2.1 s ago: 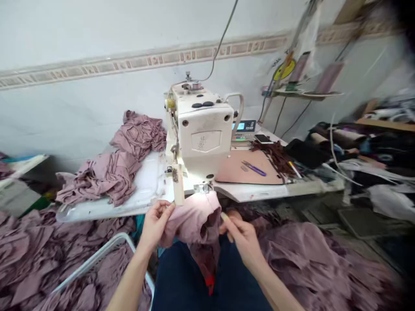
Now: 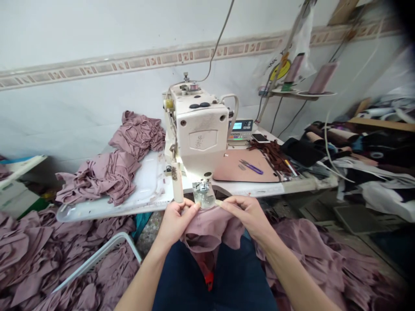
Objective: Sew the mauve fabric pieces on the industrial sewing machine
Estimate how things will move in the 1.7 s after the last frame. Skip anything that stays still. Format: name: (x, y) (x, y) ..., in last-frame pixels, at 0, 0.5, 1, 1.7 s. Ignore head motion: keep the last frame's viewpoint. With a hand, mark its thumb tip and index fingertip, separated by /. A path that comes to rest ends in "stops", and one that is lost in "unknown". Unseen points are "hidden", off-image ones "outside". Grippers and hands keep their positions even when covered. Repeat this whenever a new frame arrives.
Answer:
mauve fabric piece: (211, 230) (214, 239) (210, 222) (207, 220)
left hand: (199, 204)/(196, 213) (201, 219)/(205, 220) (198, 197)/(191, 205) (188, 190)/(185, 191)
right hand: (220, 203)/(221, 209) (220, 213)/(224, 224) (219, 196)/(221, 204) (227, 204)/(234, 219)

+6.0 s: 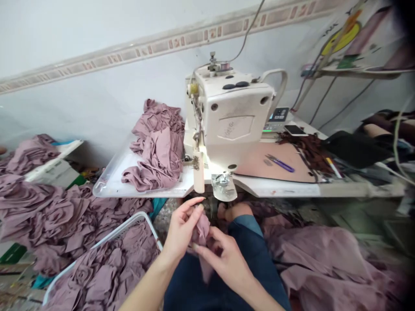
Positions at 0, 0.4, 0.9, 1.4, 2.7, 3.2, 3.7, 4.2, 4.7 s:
mauve fabric piece: (202, 240) (232, 238) (238, 240) (220, 246) (222, 241) (218, 232) (223, 226) (225, 213) (228, 201)
left hand: (203, 207)/(203, 200) (215, 231)/(216, 233) (232, 246)/(229, 259) (217, 237)/(213, 243) (216, 233)/(214, 228) (211, 222)/(219, 219) (213, 209)/(218, 215) (216, 190)/(210, 199) (218, 178)/(210, 183)
right hand: (194, 246)/(202, 247) (229, 233)/(229, 220) (232, 238)/(233, 235) (226, 243)/(226, 245) (221, 236)/(227, 242) (228, 221)/(231, 235) (235, 210)/(233, 219) (238, 192)/(240, 203) (239, 180)/(241, 190)

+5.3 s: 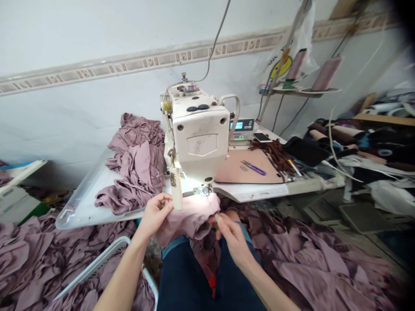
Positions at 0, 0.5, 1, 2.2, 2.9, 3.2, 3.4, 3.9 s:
mauve fabric piece: (191, 218) (209, 243) (216, 283) (213, 232) (218, 228) (222, 228) (220, 225) (234, 232)
mauve fabric piece: hidden hidden hidden hidden hidden (134, 195) (129, 192) (181, 243)
left hand: (176, 203)/(174, 203) (194, 231)/(188, 240) (216, 262)/(210, 267) (200, 201)/(192, 204) (177, 205)/(177, 204) (151, 194)/(150, 195) (144, 192)/(143, 195) (180, 242)/(180, 249)
right hand: (218, 219)/(213, 233) (215, 233)/(227, 249) (220, 262)/(225, 272) (220, 199)/(223, 208) (243, 227)/(248, 241) (244, 228)/(249, 241) (245, 239)/(250, 250) (258, 234)/(274, 251)

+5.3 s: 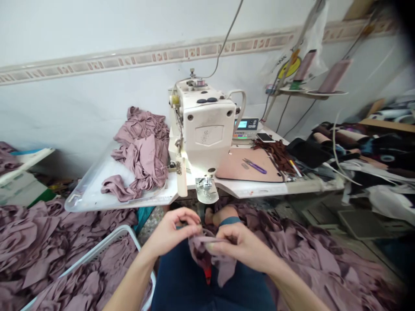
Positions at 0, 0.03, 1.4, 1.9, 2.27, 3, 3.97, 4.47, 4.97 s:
mauve fabric piece: (213, 254) (213, 251) (214, 223) (218, 223) (231, 257) (224, 255) (210, 223) (212, 213) (209, 212)
left hand: (201, 224)/(199, 220) (198, 217)/(196, 212) (196, 189)/(193, 196) (178, 195)/(178, 198) (231, 264)/(227, 264) (208, 238)/(211, 245) (198, 200)/(199, 210) unknown
right hand: (209, 246)/(219, 255) (211, 243)/(222, 253) (209, 185)/(213, 184) (224, 197)/(226, 199) (217, 230)/(222, 247) (218, 243)/(223, 251) (220, 197)/(220, 206) (224, 185)/(223, 192) (223, 187)/(223, 196)

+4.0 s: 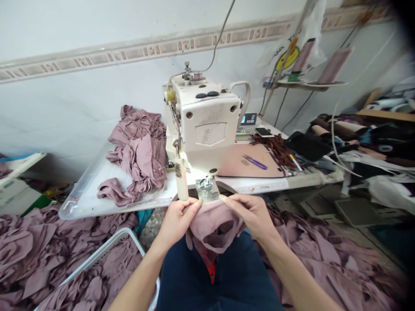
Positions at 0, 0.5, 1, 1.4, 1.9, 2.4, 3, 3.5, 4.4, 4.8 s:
mauve fabric piece: (214, 226) (218, 215) (215, 214) (202, 212) (221, 237) (200, 262) (203, 242) (208, 240) (203, 249) (206, 252)
purple thread snips: (255, 162) (255, 162) (255, 162) (255, 162) (255, 162) (252, 161) (256, 194) (223, 234) (222, 234) (217, 237)
right hand: (223, 198)/(223, 207) (227, 185)/(225, 192) (226, 187)/(225, 196) (219, 212)/(216, 223) (223, 258)/(235, 266) (257, 166)/(254, 164) (260, 195)/(252, 192) (226, 228)/(226, 240) (216, 237)/(214, 234) (215, 242)/(210, 235)

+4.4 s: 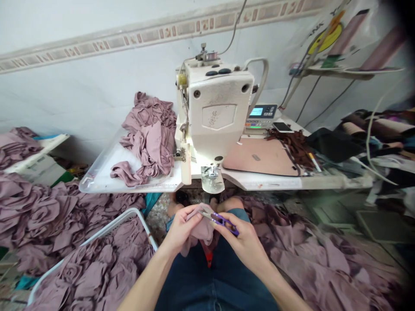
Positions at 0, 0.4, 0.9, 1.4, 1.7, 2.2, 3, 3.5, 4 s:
mauve fabric piece: (200, 230) (203, 233) (203, 233) (203, 236) (204, 239) (206, 245) (249, 269) (235, 244) (235, 244)
purple thread snips: (222, 222) (217, 224) (223, 225) (226, 227) (226, 229) (225, 231) (285, 173) (331, 95) (241, 44)
left hand: (205, 214)/(208, 208) (207, 218)/(210, 214) (206, 219)/(210, 213) (204, 223)/(209, 217) (206, 227)/(211, 223) (211, 233)/(213, 228) (246, 275)/(247, 282) (214, 250)/(211, 237) (206, 201)/(204, 190)
right hand: (215, 223)/(213, 221) (213, 228)/(210, 221) (217, 227)/(215, 224) (220, 229)/(218, 226) (220, 233)/(217, 229) (222, 234)/(219, 228) (279, 178)/(271, 176) (317, 107)/(308, 111) (237, 55)/(236, 50)

